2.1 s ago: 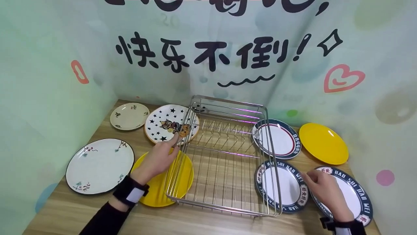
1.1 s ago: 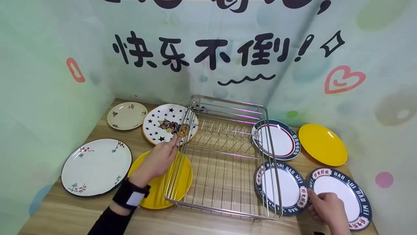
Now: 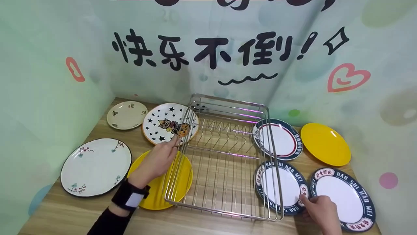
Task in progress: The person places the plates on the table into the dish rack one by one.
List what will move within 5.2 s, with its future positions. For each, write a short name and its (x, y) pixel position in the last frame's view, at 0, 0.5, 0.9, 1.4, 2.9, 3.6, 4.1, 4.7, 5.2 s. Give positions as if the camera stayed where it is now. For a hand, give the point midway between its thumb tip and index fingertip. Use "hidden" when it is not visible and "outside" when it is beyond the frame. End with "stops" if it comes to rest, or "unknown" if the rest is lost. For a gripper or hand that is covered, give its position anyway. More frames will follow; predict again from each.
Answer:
small white plate with dark teal lettered rim: (281, 188) (282, 188) (282, 188) (282, 187) (283, 185) (284, 185) (290, 182) (298, 178) (314, 167)
right hand: (301, 199) (300, 200) (301, 200) (301, 200) (310, 185) (313, 181) (319, 178) (330, 176) (348, 169)

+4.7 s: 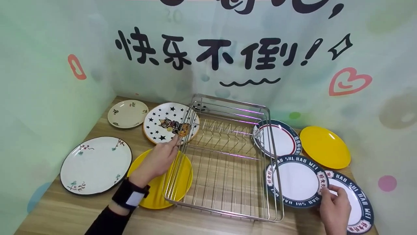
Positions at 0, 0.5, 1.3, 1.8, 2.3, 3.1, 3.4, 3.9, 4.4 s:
small white plate with dark teal lettered rim: (296, 181) (313, 171) (297, 142) (285, 128) (279, 126) (273, 123) (271, 124) (266, 125) (265, 126)
right hand: (328, 181) (346, 174) (329, 136) (312, 111) (299, 109) (290, 108) (288, 109) (282, 112) (281, 112)

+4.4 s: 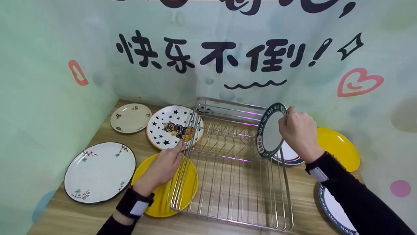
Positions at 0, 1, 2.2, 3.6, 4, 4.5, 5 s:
small white plate with dark teal lettered rim: (272, 131) (267, 136) (264, 137) (267, 139) stops
right hand: (289, 116) (283, 120) (277, 119) (293, 129) (317, 155) (302, 156) (302, 157)

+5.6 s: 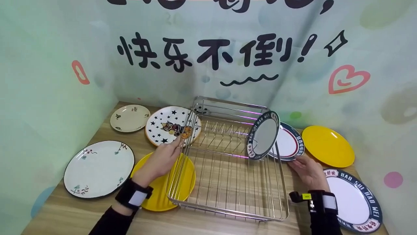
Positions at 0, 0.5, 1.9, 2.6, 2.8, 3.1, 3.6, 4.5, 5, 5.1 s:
white plate with teal rim and red ring: (283, 141) (283, 140) (284, 141) (283, 142) (283, 142) (284, 142) (284, 142) (292, 139) (302, 132) (304, 132)
right hand: (296, 149) (295, 151) (290, 152) (291, 152) (290, 153) (291, 152) (291, 152) (301, 150) (310, 147) (312, 146)

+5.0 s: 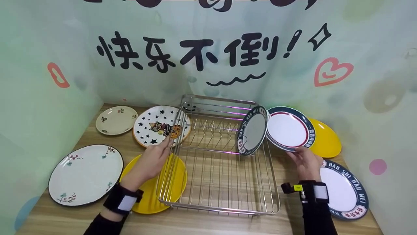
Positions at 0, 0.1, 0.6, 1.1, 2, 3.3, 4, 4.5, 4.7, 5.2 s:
white plate with teal rim and red ring: (289, 129) (291, 129) (295, 127) (295, 126) (310, 117) (289, 91) (269, 99) (258, 113) (254, 116) (251, 120)
right hand: (297, 141) (299, 140) (305, 138) (306, 138) (320, 130) (318, 81) (290, 79) (278, 85) (268, 85) (258, 88)

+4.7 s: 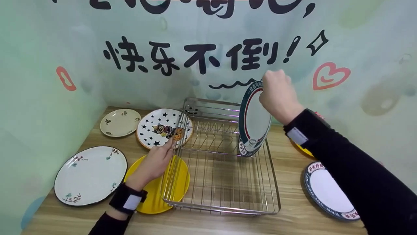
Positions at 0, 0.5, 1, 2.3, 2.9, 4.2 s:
white plate with teal rim and red ring: (255, 117) (253, 121) (248, 127) (244, 130) stops
right hand: (269, 88) (259, 90) (250, 96) (271, 112) (266, 156) (266, 156)

